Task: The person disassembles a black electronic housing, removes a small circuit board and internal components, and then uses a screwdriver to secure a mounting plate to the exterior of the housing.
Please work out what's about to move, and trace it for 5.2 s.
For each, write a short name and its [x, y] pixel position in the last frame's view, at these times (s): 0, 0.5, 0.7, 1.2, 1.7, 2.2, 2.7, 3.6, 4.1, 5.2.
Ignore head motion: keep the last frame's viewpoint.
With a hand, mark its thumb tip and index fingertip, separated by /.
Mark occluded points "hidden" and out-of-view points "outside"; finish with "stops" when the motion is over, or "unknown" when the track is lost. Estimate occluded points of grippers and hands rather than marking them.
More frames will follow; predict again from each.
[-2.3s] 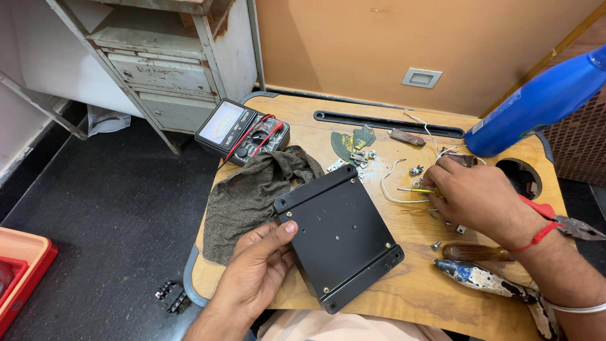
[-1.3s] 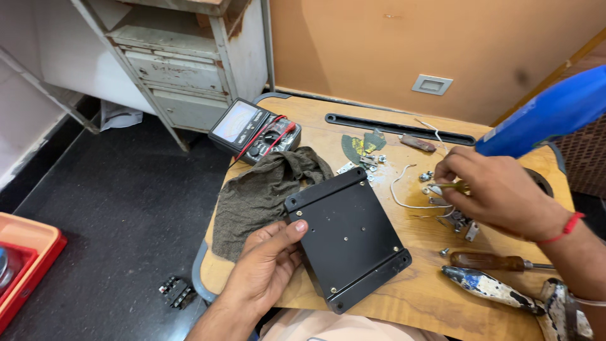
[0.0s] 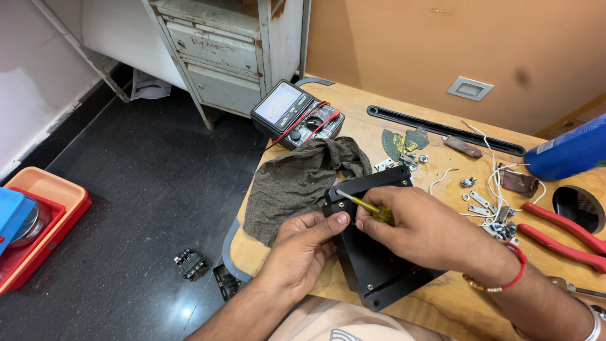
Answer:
small yellow screwdriver: [377, 210] [376, 199] [377, 194] [379, 203] [402, 193] [409, 216] [394, 214] [378, 219] [377, 218] hidden
right hand: [356, 224]/[363, 215] [353, 220]/[362, 218] [352, 219]/[364, 222] [357, 223]/[367, 219] [379, 215]/[386, 194] [425, 235]/[414, 206] [423, 224]/[405, 203] [412, 233]/[396, 210] [399, 233]/[413, 216] [380, 241]/[384, 202]

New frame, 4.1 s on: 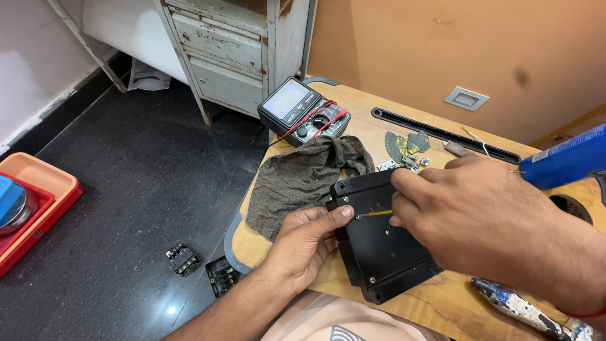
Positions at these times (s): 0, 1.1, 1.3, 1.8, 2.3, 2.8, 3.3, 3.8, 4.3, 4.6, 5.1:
small yellow screwdriver: [385, 213] hidden hidden [403, 201] [401, 205] [397, 205] [394, 206] [380, 211] [389, 210] [395, 216] [386, 215]
right hand: [406, 228]/[420, 212] [388, 234]/[393, 198] [390, 226]/[402, 198] [434, 211]/[425, 198] [431, 215]/[423, 201] [426, 214]/[419, 202] [425, 213]/[416, 205] [393, 214]/[408, 201] [425, 232]/[425, 202] [417, 223]/[452, 221] [417, 233]/[437, 218]

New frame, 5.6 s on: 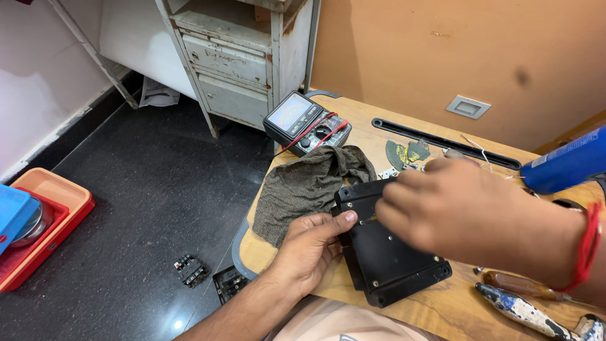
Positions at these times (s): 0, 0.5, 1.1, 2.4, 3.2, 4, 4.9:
black plastic electronic housing: [388, 242] [389, 243] [387, 244] [386, 242] [370, 245] [375, 247] [391, 254]
small yellow screwdriver: [374, 218] [399, 223] [392, 215] [377, 216] [362, 221] [365, 222] [414, 220]
right hand: [407, 230]/[407, 214] [383, 214]/[401, 223] [444, 222]/[403, 213] [427, 226]/[392, 208] [423, 233]/[402, 211] [417, 228]/[417, 213] [417, 235]/[438, 222]

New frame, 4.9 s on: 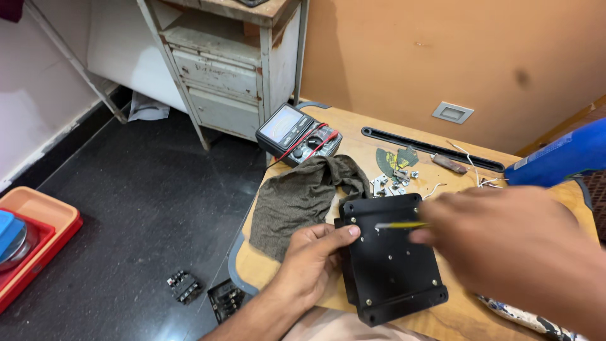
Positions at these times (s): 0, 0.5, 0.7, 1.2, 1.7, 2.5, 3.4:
black plastic electronic housing: [390, 259] [445, 257] [426, 253] [435, 236] [410, 235] [420, 237] [380, 236]
small yellow screwdriver: [412, 224] [454, 221] [469, 220] [504, 217] [469, 224] [472, 216] [565, 218]
left hand: [352, 231]/[353, 236] [450, 325]/[448, 292] [440, 328]/[441, 305] [420, 285]/[416, 262] [424, 281]/[416, 250] [424, 232]/[397, 215] [382, 231]/[381, 214]
right hand: [415, 239]/[435, 226] [538, 249]/[463, 250] [476, 248]/[451, 239] [474, 238]/[461, 225] [446, 238]/[455, 216] [446, 228]/[478, 219] [572, 233]/[581, 236]

